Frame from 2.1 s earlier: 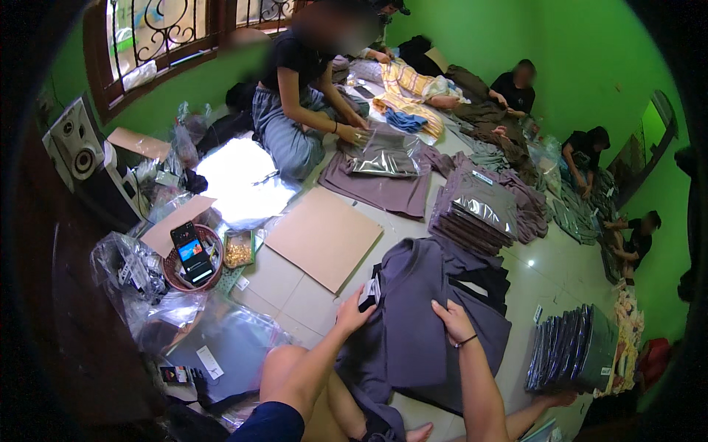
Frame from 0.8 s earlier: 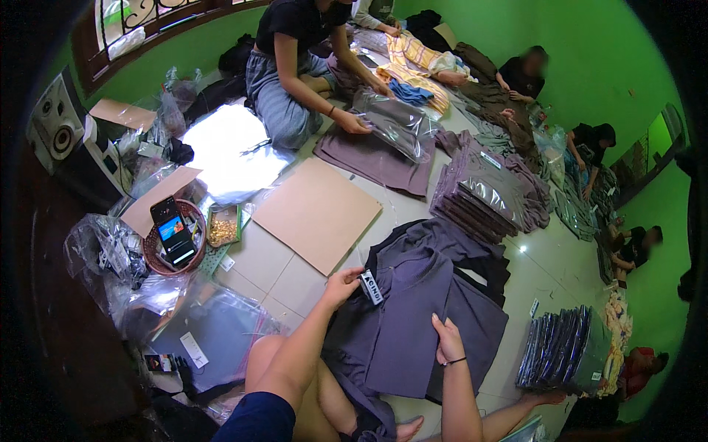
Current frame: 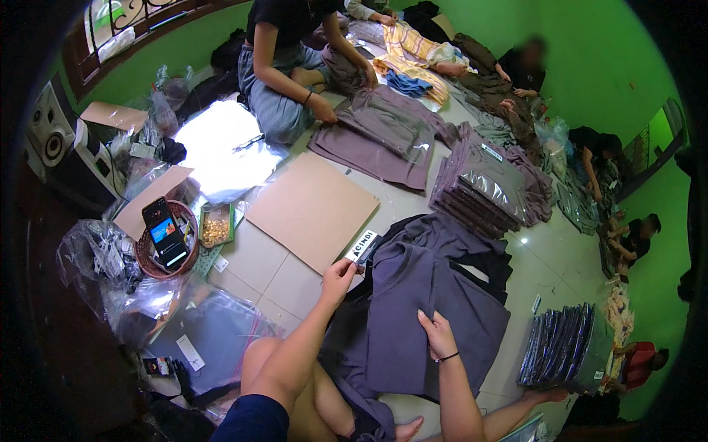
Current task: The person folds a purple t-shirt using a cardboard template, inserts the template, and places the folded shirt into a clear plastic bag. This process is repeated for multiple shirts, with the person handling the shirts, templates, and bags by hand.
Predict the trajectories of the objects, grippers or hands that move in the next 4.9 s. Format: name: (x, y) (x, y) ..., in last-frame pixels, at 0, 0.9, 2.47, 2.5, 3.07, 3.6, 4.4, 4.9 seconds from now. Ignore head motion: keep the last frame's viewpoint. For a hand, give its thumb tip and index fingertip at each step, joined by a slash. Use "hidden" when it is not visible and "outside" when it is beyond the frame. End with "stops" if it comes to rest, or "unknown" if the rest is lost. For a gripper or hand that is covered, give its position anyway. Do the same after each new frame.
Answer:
folded purple buttoned shirt: (403, 320) (408, 323) (411, 416) (410, 416) (417, 417) (350, 426) (337, 423) (337, 429)
ACINDI brand label: (362, 246) (335, 251) (421, 406) (419, 406) hidden hidden hidden hidden
left hand: (355, 266)/(358, 268) (337, 258)/(344, 260) (412, 422)/(405, 387) (411, 422)/(405, 389) (338, 429)/(368, 384) (252, 360)/(255, 358) (233, 351)/(231, 353) (162, 313)/(153, 310)
right hand: (421, 314)/(415, 309) (434, 314)/(427, 307) (449, 425)/(442, 409) (444, 426)/(443, 408) outside/(456, 417) outside/(365, 432) outside/(345, 427) outside/(344, 428)

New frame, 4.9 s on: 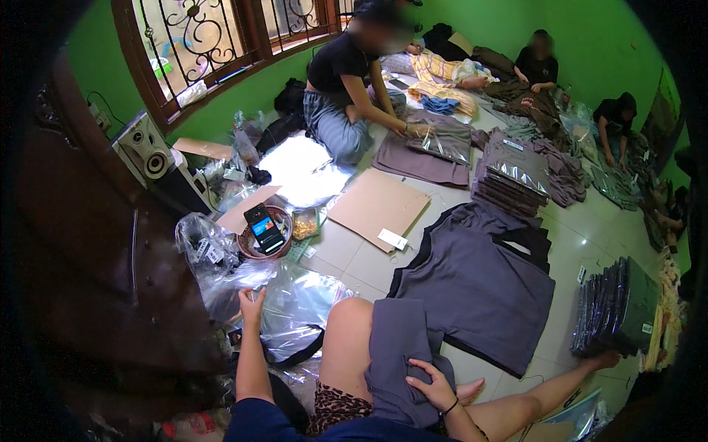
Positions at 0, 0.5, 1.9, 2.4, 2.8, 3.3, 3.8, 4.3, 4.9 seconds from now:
folded purple buttoned shirt: (403, 360) (402, 360) (458, 365) (460, 356) (446, 366) (428, 317) (441, 323) (448, 312) (475, 298)
clear plastic bag: (290, 309) (273, 313) (385, 309) (384, 306) (396, 305) (449, 267) (469, 268) (475, 289) (486, 281)
left hand: (260, 291)/(250, 290) (223, 285)/(217, 274) (398, 320)/(402, 306) (402, 320)/(405, 297) (414, 328)/(419, 309) (427, 350)/(433, 312) (411, 352)/(417, 330) (435, 330)/(430, 309) (448, 287)/(457, 304)
right hand: (406, 381)/(409, 362) (405, 380)/(407, 361) (476, 388)/(470, 368) (485, 369)/(478, 351) (461, 376)/(454, 355) (437, 371)/(447, 347) (444, 375)/(456, 353) (452, 354)/(465, 332) (479, 316)/(485, 298)

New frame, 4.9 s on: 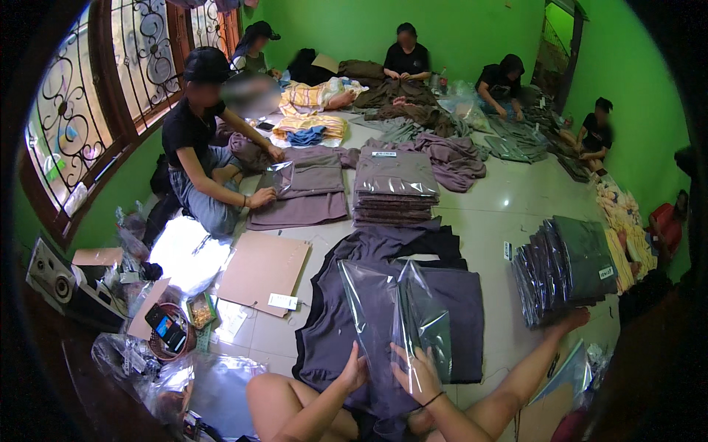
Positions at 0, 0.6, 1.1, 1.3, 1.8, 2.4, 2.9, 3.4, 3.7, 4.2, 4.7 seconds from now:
folded purple buttoned shirt: (393, 337) (407, 331) (403, 326) (398, 322) (383, 320) (382, 328) (396, 348) (409, 276) (400, 286) stops
clear plastic bag: (395, 320) (400, 316) (397, 316) (393, 317) (383, 316) (382, 322) (396, 350) (409, 277) (400, 300) stops
left hand: (354, 342)/(376, 350) (379, 349)/(377, 353) (373, 345)/(378, 347) (367, 337)/(370, 341) (340, 343)/(343, 347) (331, 363)/(329, 367) (285, 301)/(282, 298) (314, 276)/(310, 273) (342, 356)/(338, 354) (372, 359)/(372, 344) (360, 350)/(360, 354)
right hand: (394, 367)/(393, 347) (394, 352)/(403, 342) (392, 364)/(395, 350) (390, 392)/(387, 386) (429, 358)/(427, 360) (434, 369)/(431, 368) (525, 346)/(529, 323) (523, 305)/(525, 297) (449, 370)/(450, 363) (432, 348)/(435, 336) (363, 360)/(364, 356)

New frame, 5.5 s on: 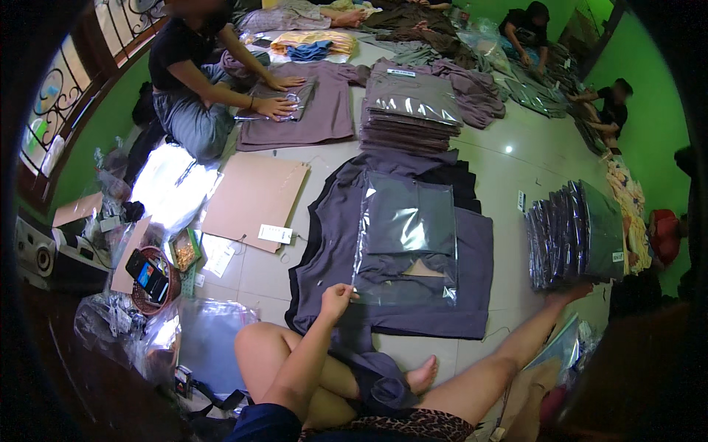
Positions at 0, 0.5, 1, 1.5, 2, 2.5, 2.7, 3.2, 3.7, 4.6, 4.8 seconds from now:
folded purple buttoned shirt: (409, 223) (409, 223) (411, 217) (410, 223) (406, 233) (407, 235) (407, 235) (407, 264) (394, 283) stops
clear plastic bag: (407, 240) (406, 236) (408, 229) (409, 225) (405, 235) (406, 237) (406, 237) (406, 267) (394, 283) stops
left hand: (351, 286)/(353, 291) (340, 285)/(358, 269) (350, 285)/(351, 277) (346, 254)/(341, 255) (342, 256)/(337, 256) (388, 288)/(391, 267) (370, 280)/(361, 258) (341, 268)/(342, 282) (380, 275)/(379, 264) (370, 283)/(368, 270) (338, 290)/(326, 278)
right hand: (536, 314)/(539, 313) (462, 308)/(463, 294) (443, 298)/(445, 293) (446, 269)/(449, 270) (452, 270)/(457, 265) (393, 291)/(400, 268) (417, 285)/(430, 266) (455, 284)/(450, 291) (431, 282)/(430, 274) (404, 298)/(409, 287) (396, 337)/(399, 326)

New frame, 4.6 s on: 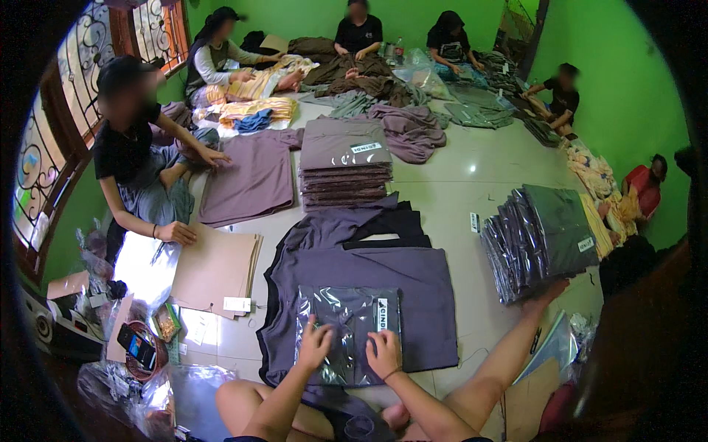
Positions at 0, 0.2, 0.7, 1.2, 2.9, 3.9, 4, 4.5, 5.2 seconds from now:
folded purple buttoned shirt: (350, 335) (349, 335) (402, 376) (532, 383) (562, 222) stops
ACINDI brand label: (383, 315) (383, 314) hidden hidden (547, 193) stops
clear plastic bag: (350, 335) (349, 335) (402, 376) (532, 383) (562, 222) stops
purple long-sleeved shirt: (361, 293) (361, 293) (361, 293) (361, 293) (356, 314) (361, 309) (362, 311) (358, 313) (359, 318)
left hand: (331, 339)/(328, 326) (306, 349)/(294, 339) (402, 414)/(395, 385) (337, 382)/(324, 367) (277, 354)/(266, 351) (277, 357)/(265, 353) (270, 358)/(256, 345) (266, 368)/(263, 367) (287, 251)/(281, 249)
right hand: (366, 347)/(369, 336) (367, 383)/(369, 373) (428, 402)/(440, 375) (555, 387)/(555, 376) (572, 250)/(556, 261) (446, 351)/(454, 353) (457, 353)/(465, 352) (461, 360)/(460, 356) (435, 259)/(436, 258)

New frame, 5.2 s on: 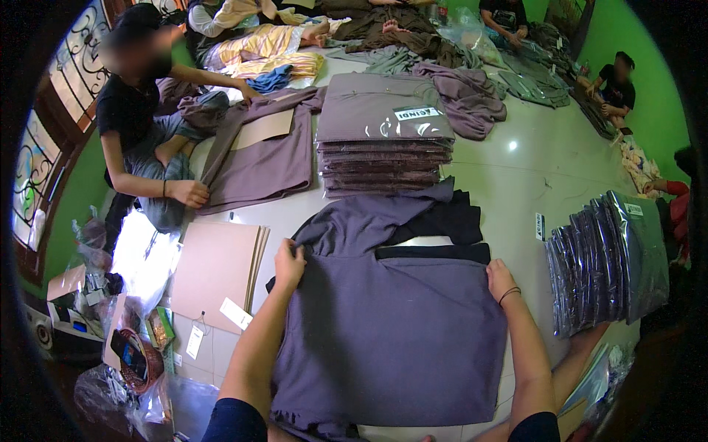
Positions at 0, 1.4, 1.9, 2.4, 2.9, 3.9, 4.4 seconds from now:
brown cardboard template: (571, 418) (571, 418) (571, 418) (571, 418) (553, 432) (364, 403) (347, 357)
left hand: (301, 248)/(294, 244) (340, 393)/(330, 371) (239, 414)/(234, 407) (239, 413)/(238, 409) (242, 408)/(241, 405) (294, 377)/(296, 371) (346, 349)/(331, 327)
right hand: (490, 270)/(490, 268) (430, 405)/(440, 393) (531, 431)/(544, 429) (504, 440)/(525, 434) (518, 426)/(537, 419) (344, 391)/(333, 377) (420, 362)/(431, 350)

